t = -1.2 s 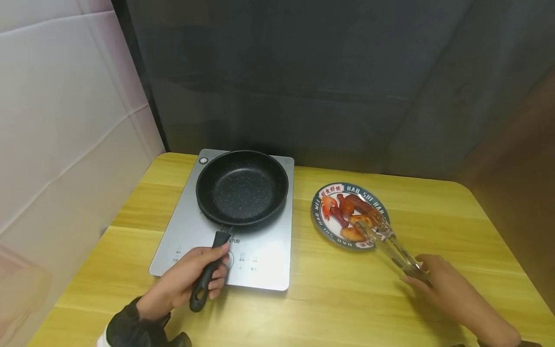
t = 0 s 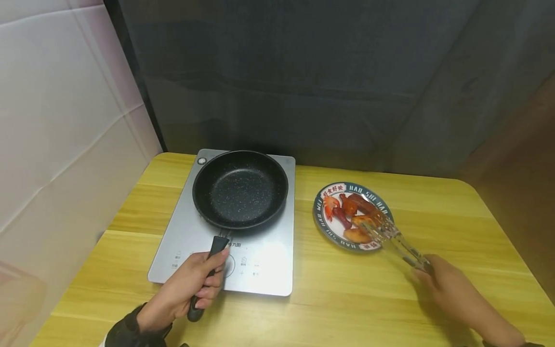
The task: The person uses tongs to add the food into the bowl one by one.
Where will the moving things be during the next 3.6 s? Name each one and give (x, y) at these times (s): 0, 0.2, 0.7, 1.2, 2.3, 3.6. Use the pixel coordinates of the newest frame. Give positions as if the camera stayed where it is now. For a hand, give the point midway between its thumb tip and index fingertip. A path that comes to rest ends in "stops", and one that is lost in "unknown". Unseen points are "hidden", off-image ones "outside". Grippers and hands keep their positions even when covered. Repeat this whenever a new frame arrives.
metal tongs: (398, 246) (404, 245) (403, 243) (397, 242) (387, 241) (367, 230)
orange chicken wing: (356, 235) (356, 235) (356, 235) (356, 235) (346, 234) (330, 217)
right hand: (424, 267) (429, 264) (426, 253) (423, 253) (413, 251) (397, 243)

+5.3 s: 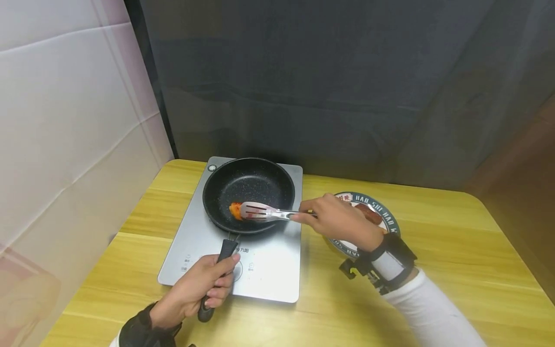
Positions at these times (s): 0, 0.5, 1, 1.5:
right hand: (305, 221) (295, 221) (292, 219) (299, 211)

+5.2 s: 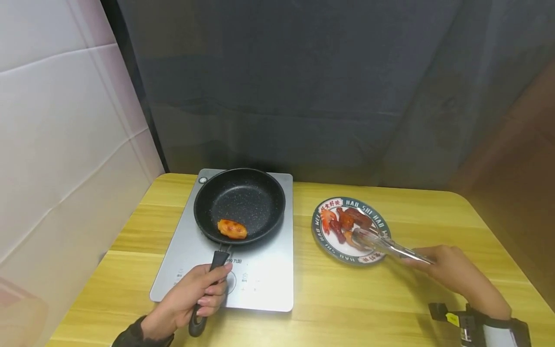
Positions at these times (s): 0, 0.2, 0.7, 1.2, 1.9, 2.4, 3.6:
metal tongs: (392, 248) (389, 249) (387, 250) (386, 251) (382, 241) (350, 232) (255, 204)
orange chicken wing: (356, 240) (356, 240) (356, 241) (355, 240) (354, 229) (321, 219) (228, 205)
right hand: (411, 260) (409, 261) (407, 263) (406, 269) (407, 256) (378, 244) (278, 210)

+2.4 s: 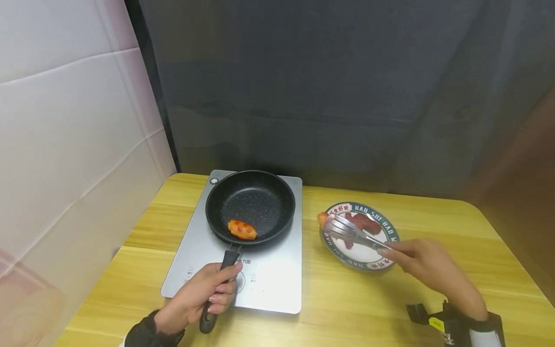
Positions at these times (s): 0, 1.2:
metal tongs: (359, 236) (265, 206)
orange chicken wing: (330, 223) (239, 205)
right hand: (388, 250) (288, 212)

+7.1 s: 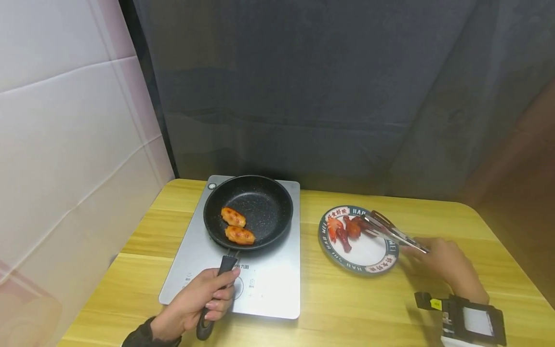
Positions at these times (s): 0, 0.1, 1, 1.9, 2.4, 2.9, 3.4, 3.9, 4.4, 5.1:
metal tongs: (395, 232) (394, 232) (391, 233) (392, 233) (391, 229) (383, 227) (356, 211) (326, 204) (292, 211) (283, 218)
dark red-brown pork rib: (367, 227) (367, 227) (365, 226) (365, 225) (364, 220) (353, 217) (326, 203) (292, 201) (267, 213) (260, 223)
right hand: (411, 246) (411, 246) (408, 245) (411, 243) (411, 240) (403, 238) (382, 221) (346, 213) (315, 218) (303, 223)

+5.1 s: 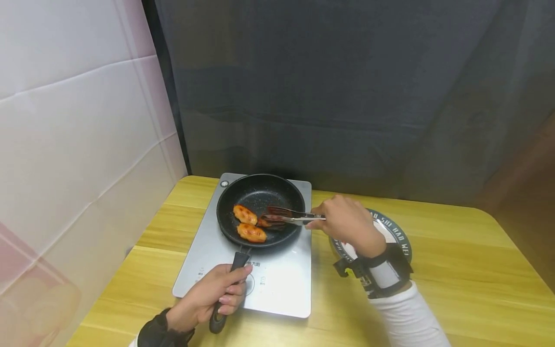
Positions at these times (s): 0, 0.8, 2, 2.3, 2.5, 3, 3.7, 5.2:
metal tongs: (295, 217) (294, 219) (347, 211) (369, 208) (379, 215) (388, 227) (384, 233) (389, 234)
right hand: (315, 223) (314, 226) (373, 226) (396, 226) (403, 230) (412, 239) (405, 245) (407, 244)

